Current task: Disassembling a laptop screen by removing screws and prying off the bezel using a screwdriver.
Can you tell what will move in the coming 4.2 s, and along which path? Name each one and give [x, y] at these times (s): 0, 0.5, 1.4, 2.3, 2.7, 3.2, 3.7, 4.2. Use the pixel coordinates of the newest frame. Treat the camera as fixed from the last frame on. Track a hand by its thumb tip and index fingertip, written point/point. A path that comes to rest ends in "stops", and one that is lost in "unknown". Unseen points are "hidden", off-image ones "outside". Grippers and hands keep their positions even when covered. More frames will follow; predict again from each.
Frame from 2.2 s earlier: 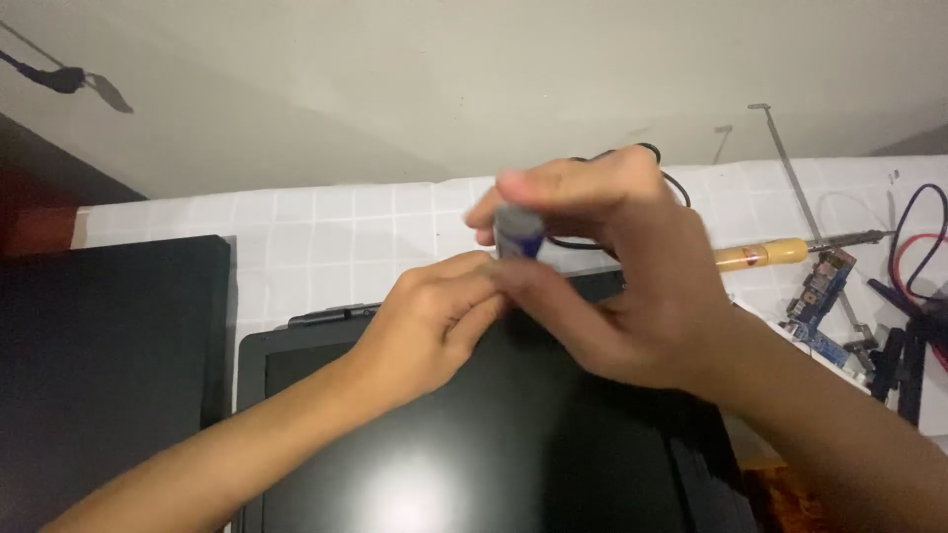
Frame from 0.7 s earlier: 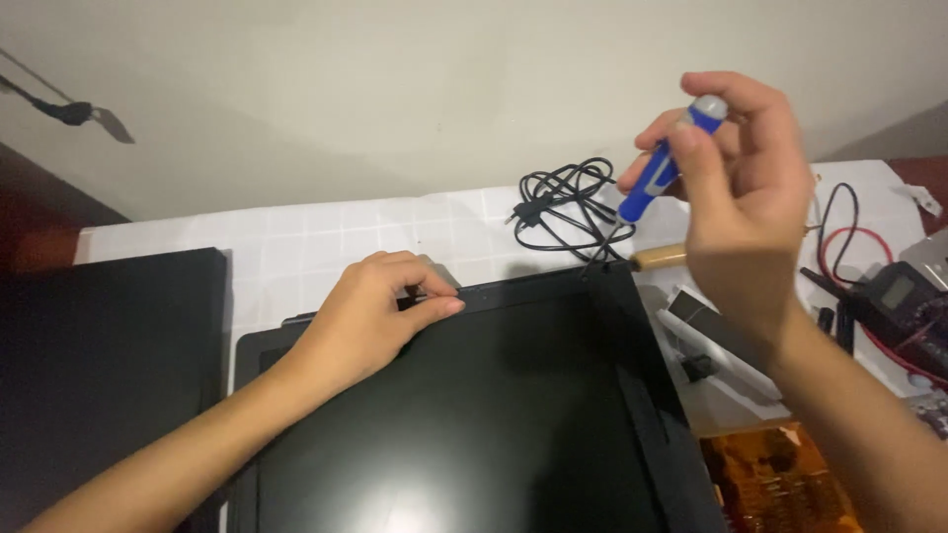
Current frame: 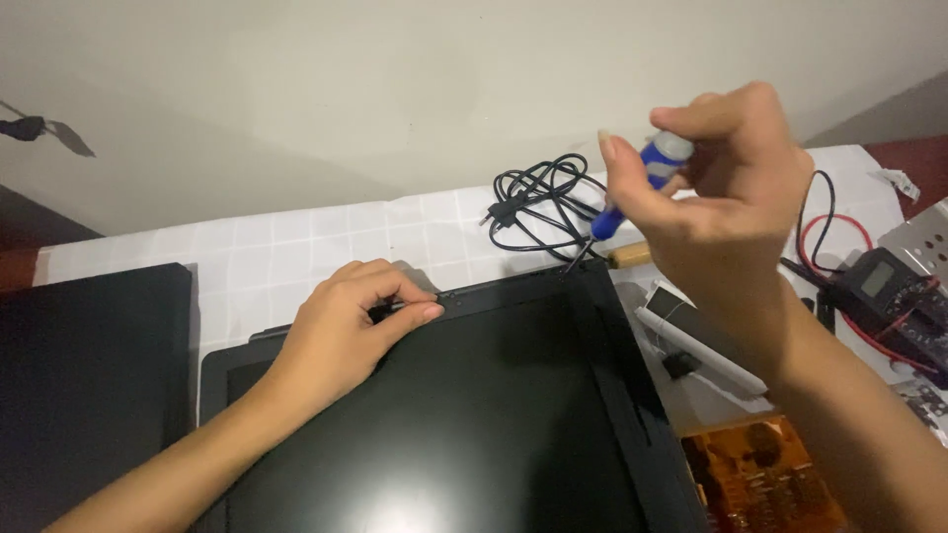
blue and grey screwdriver: [630, 198] [608, 197] [569, 216] [479, 289] [493, 304] [492, 373] [567, 421] [652, 426]
laptop screen panel with black bezel: [444, 441] [444, 441] [444, 441] [442, 449] [458, 470] [485, 506] outside outside
left hand: [435, 309]/[427, 321] [433, 309]/[422, 323] [428, 311]/[427, 320] [337, 348]/[334, 325] [321, 395]/[336, 400] [362, 465]/[386, 452] outside outside
right hand: [606, 144]/[663, 127] [636, 156]/[569, 119] [551, 190]/[538, 147] [442, 333]/[444, 304] [459, 383]/[465, 352] [423, 469]/[443, 462] [481, 503]/[466, 493] [585, 503]/[556, 482]

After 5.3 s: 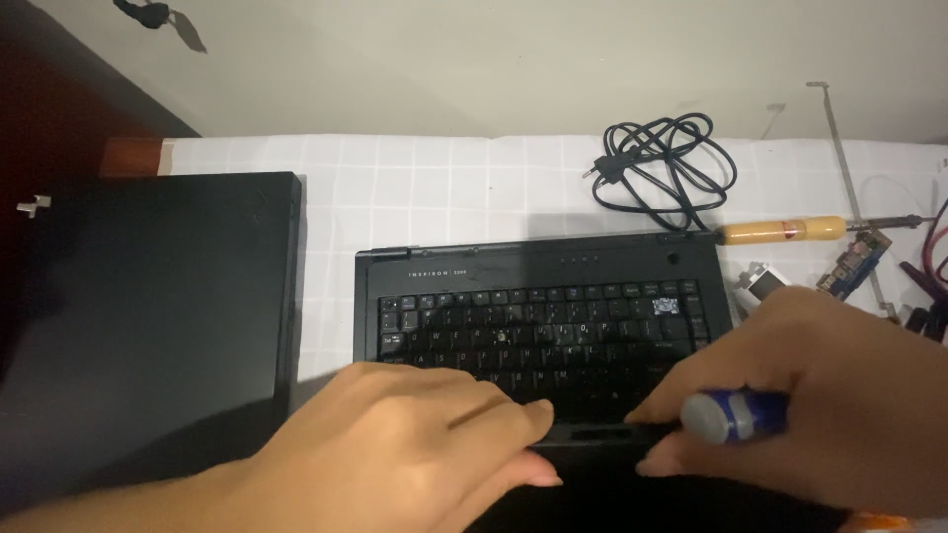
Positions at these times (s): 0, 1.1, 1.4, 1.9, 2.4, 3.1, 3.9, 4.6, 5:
blue and grey screwdriver: [744, 415] [690, 402] [784, 314] [907, 251] [946, 286] outside outside outside outside
laptop screen panel with black bezel: [592, 496] [574, 493] [561, 468] [531, 397] [541, 390] stops
left hand: [554, 478]/[545, 421] [537, 439]/[528, 408] [512, 386]/[515, 365] [484, 267]/[475, 288] [616, 509]/[642, 397] [666, 439]/[710, 379] [762, 407]/[764, 426] [769, 419]/[754, 429] [762, 393]/[763, 415]
right hand: [658, 457]/[618, 438] [613, 452]/[591, 436] [721, 366]/[691, 349] [870, 153]/[816, 172] outside/[891, 266] outside outside/[943, 312] outside/[938, 314] outside/[944, 311]

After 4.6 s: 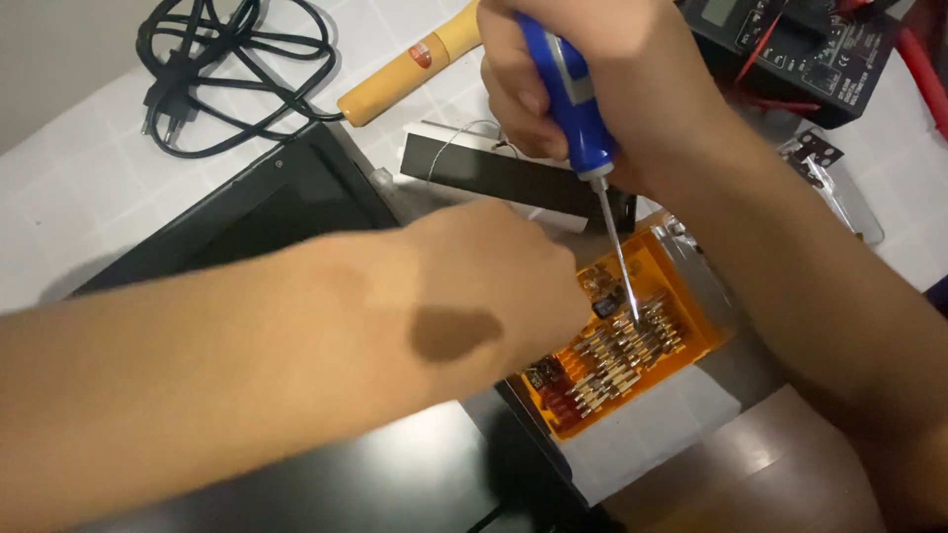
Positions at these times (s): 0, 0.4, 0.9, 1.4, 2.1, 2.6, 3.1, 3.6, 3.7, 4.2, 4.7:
blue and grey screwdriver: [587, 138] [582, 134] [590, 138] [387, 198] outside outside outside outside outside outside outside
left hand: [512, 320]/[516, 333] [481, 301]/[490, 328] outside outside outside outside outside outside outside outside outside

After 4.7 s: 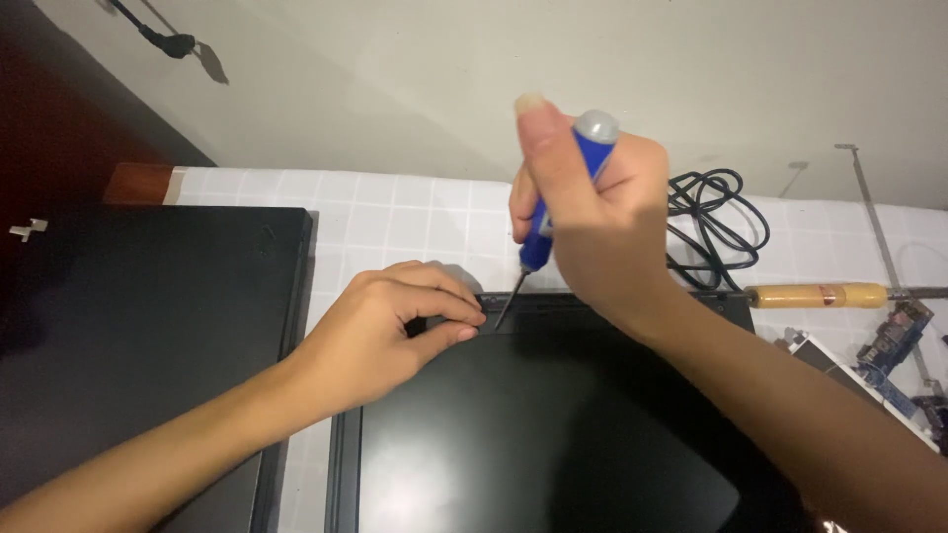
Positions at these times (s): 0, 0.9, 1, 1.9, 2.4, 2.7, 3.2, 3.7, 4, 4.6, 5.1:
blue and grey screwdriver: [544, 230] [548, 248] [546, 248] [505, 243] [494, 248] [485, 249] [493, 249] [479, 248] [502, 234] [495, 236] [489, 241]
left hand: [473, 331]/[484, 329] [473, 329]/[484, 323] [472, 329]/[483, 322] [483, 307]/[490, 312] [491, 316]/[487, 311] [481, 312]/[491, 310] [485, 309]/[504, 309] [487, 306]/[488, 313] [480, 306]/[504, 296] [488, 305]/[507, 305] [476, 299]/[469, 317]
right hand: [525, 109]/[525, 231] [497, 208]/[510, 269] [495, 208]/[507, 269] [497, 195]/[458, 210] [472, 243]/[457, 198] [476, 261]/[459, 192] [473, 266]/[463, 191] [481, 250]/[438, 196] [489, 250]/[459, 171] [478, 261]/[442, 142] [465, 285]/[447, 172]

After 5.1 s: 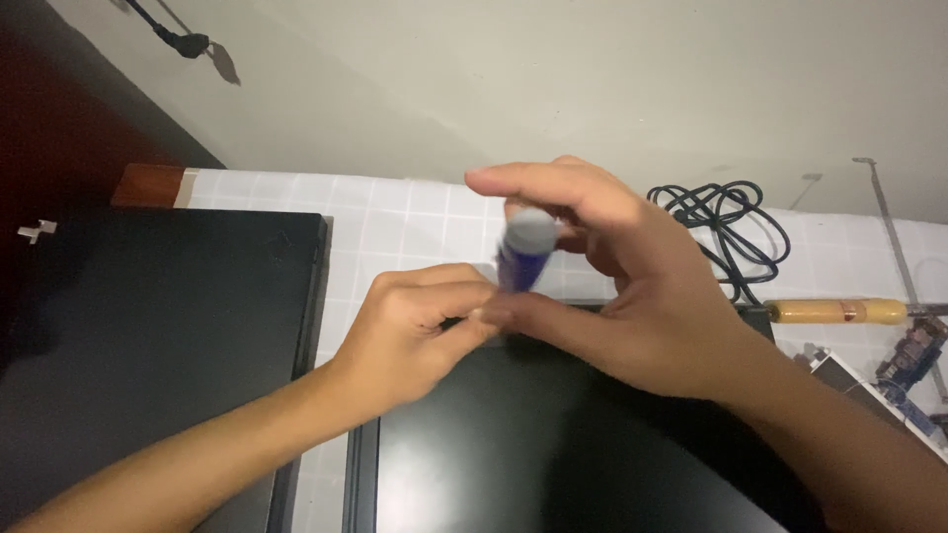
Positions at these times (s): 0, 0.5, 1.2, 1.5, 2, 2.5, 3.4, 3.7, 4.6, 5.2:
blue and grey screwdriver: [521, 259] [558, 276] [541, 267] [542, 279] [526, 275] [512, 297] [529, 290] [510, 288] [863, 284] outside
left hand: [497, 313]/[489, 332] [504, 314]/[488, 338] [485, 321]/[506, 326] [484, 323]/[514, 326] [488, 318]/[490, 325] [489, 319]/[469, 344] [489, 323]/[478, 341] [506, 321]/[500, 336] [547, 375]/[545, 322] [688, 482]/[735, 431]
right hand: [495, 304]/[480, 189] [513, 306]/[483, 177] [501, 287]/[493, 212] [494, 298]/[485, 229] [502, 294]/[484, 225] [488, 292]/[479, 267] [483, 283]/[497, 247] [538, 278]/[475, 211] outside/[923, 194] outside

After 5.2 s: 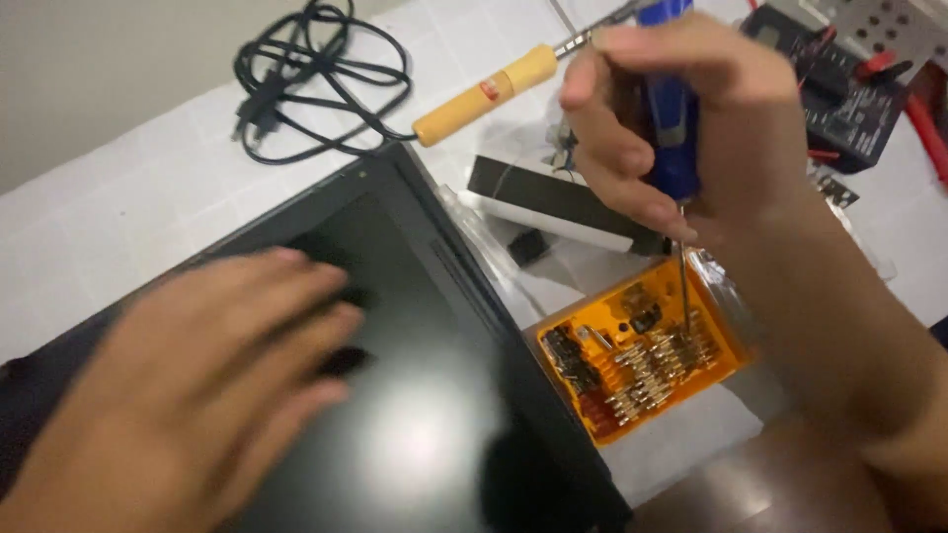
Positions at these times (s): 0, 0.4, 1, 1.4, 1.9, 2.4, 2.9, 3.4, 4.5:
blue and grey screwdriver: [674, 155] [703, 167] [698, 166] [696, 164] [692, 164] [683, 161] [672, 150] hidden outside
left hand: [333, 395]/[341, 316] [542, 359]/[552, 361] [565, 347]/[566, 371] [570, 353]/[566, 380] [545, 365]/[549, 384] [629, 341]/[607, 363] [398, 307]/[410, 332] outside outside
right hand: [607, 57]/[573, 111] [647, 56]/[610, 120] [650, 43]/[601, 107] [651, 41]/[599, 101] [645, 49]/[593, 100] [642, 55]/[589, 98] [624, 23]/[572, 104] [569, 220]/[598, 216] outside

